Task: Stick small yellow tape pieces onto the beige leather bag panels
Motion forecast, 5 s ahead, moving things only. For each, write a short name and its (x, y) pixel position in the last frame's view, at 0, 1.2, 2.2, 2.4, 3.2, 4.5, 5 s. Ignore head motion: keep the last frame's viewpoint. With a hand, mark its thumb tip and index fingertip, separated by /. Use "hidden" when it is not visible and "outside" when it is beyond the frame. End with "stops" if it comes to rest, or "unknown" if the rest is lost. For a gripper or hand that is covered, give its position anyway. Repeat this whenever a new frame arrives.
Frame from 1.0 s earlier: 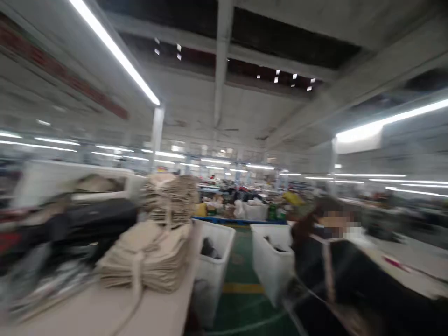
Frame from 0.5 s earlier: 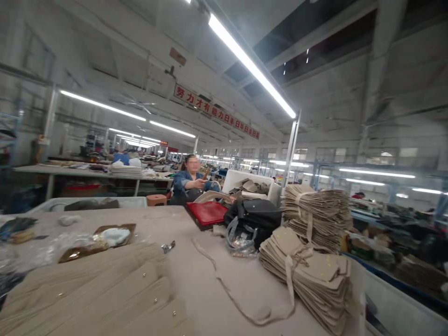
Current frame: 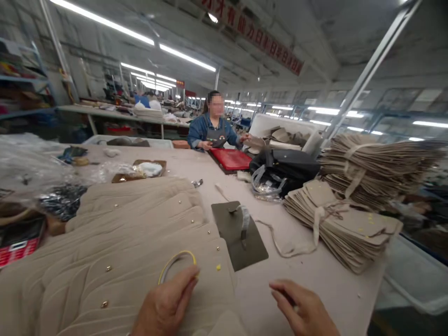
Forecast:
yellow tape roll: (178, 271) (178, 275) (186, 276) (185, 281) (186, 282) (190, 266) (187, 268)
left hand: (194, 287)/(198, 275) (194, 281)/(197, 288) (201, 288)/(205, 296) (196, 303)/(202, 313) (197, 302)/(202, 309) (203, 281)/(209, 263) (203, 280)/(205, 294)
right hand: (275, 302)/(270, 299) (207, 276)/(203, 286) (226, 247)/(226, 252) (228, 270)/(231, 276) (231, 278)/(233, 279) (213, 276)/(206, 283) (216, 275)/(214, 283)

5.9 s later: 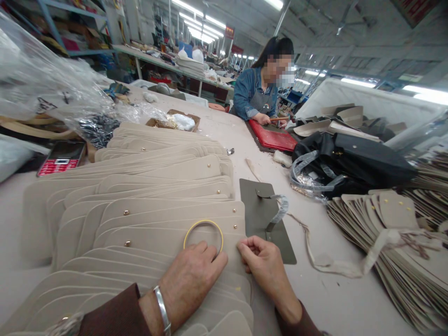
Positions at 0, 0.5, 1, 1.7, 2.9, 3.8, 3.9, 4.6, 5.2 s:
left hand: (214, 267)/(216, 273) (209, 266)/(214, 272) (215, 263)/(216, 276) (225, 269)/(227, 264) (206, 268)/(216, 277) (208, 268)/(216, 276) (208, 268)/(216, 276) (220, 264)/(235, 245) (219, 261)/(220, 276)
right hand: (239, 244)/(238, 253) (245, 249)/(243, 256) (240, 260)/(238, 269) (236, 265)/(229, 272) (243, 265)/(242, 276) (243, 266)/(239, 273) (241, 264)/(238, 272) (240, 262)/(231, 255) (237, 263)/(231, 270)

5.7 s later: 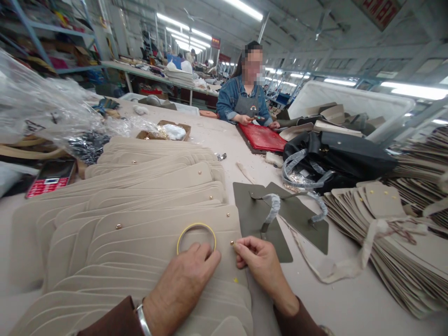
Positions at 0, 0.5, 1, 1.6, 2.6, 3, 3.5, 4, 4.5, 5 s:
yellow tape roll: (197, 242) (197, 244) (194, 236) (192, 240) (202, 242) (205, 247) (202, 248) (206, 250) (204, 253) (205, 256)
left hand: (204, 263)/(211, 268) (202, 265)/(212, 272) (203, 257)/(211, 259) (202, 259)/(211, 261) (208, 271)/(228, 258) (213, 271)/(229, 248) (215, 267)/(222, 265) (221, 277)/(224, 288) (210, 280)/(218, 290) (209, 281)/(218, 291)
right hand: (235, 242)/(235, 250) (232, 241)/(231, 240) (232, 241)/(228, 246) (236, 248)/(229, 247) (235, 264)/(227, 257) (228, 268)/(223, 266) (234, 264)/(226, 272) (235, 257)/(237, 263) (241, 274)/(240, 281) (239, 276)/(235, 277)

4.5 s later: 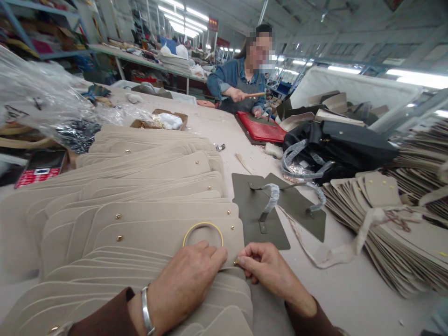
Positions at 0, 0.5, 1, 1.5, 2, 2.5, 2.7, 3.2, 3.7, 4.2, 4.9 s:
yellow tape roll: (203, 241) (204, 244) (204, 244) (207, 237) (202, 236) (198, 234) (199, 232) (195, 229) (194, 234) (199, 238) (200, 237)
left hand: (209, 266)/(217, 275) (208, 268)/(216, 276) (203, 271)/(216, 277) (212, 264)/(220, 273) (218, 258)/(230, 235) (208, 253)/(213, 264) (211, 253)/(216, 265) (202, 249)/(210, 256) (196, 257)/(208, 260) (203, 263)/(211, 269) (216, 258)/(228, 234)
right hand: (239, 261)/(239, 266) (237, 262)/(234, 263) (241, 266)/(236, 272) (235, 266)/(232, 274) (233, 254)/(225, 254) (236, 253)/(227, 260) (226, 251)/(223, 258) (235, 231)/(235, 239) (234, 231)/(236, 229) (233, 232)/(232, 241) (226, 252)/(218, 252)

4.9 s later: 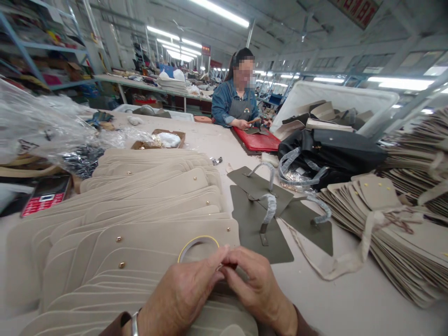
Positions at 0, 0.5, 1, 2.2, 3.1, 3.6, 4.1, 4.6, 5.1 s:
yellow tape roll: (199, 255) (196, 253) (192, 251) (194, 253) (198, 253) (191, 242) (191, 245) (190, 247) (179, 230)
left hand: (216, 275)/(227, 249) (213, 272)/(214, 287) (204, 270)/(210, 276) (206, 276)/(212, 284) (213, 270)/(215, 283) (200, 261)/(208, 265) (194, 264)/(205, 268) (196, 263)/(205, 268) (192, 252)/(197, 253)
right hand: (227, 269)/(218, 269) (226, 266)/(224, 273) (233, 260)/(233, 266) (231, 265)/(230, 275) (231, 270)/(224, 277) (231, 240)/(233, 247) (228, 241)/(228, 244) (229, 240)/(227, 247) (230, 239)/(228, 234)

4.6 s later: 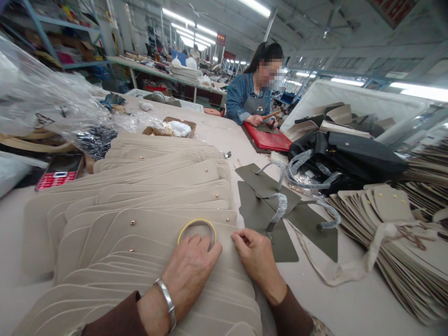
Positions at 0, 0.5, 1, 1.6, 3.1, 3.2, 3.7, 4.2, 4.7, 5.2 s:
yellow tape roll: (197, 237) (188, 220) (171, 238) (194, 240) (189, 249) (195, 254) (193, 258) (193, 260) (196, 248) (198, 250)
small yellow tape piece: hidden hidden hidden hidden (227, 247) (227, 248) (226, 261) (225, 275) hidden hidden
left hand: (203, 254)/(210, 259) (199, 242)/(204, 245) (182, 255)/(190, 261) (207, 256)/(224, 235) (197, 271)/(209, 276) (204, 275)/(215, 281) (199, 281)/(212, 284) (197, 285)/(211, 288) (203, 274)/(212, 281) (215, 264)/(224, 244)
right hand: (235, 235)/(233, 242) (238, 234)/(235, 229) (226, 232)/(229, 226) (230, 252)/(222, 249) (229, 246)/(228, 251) (230, 246)/(229, 250) (227, 274)/(224, 283) (232, 274)/(231, 274) (225, 272)/(224, 280) (229, 261)/(221, 254)

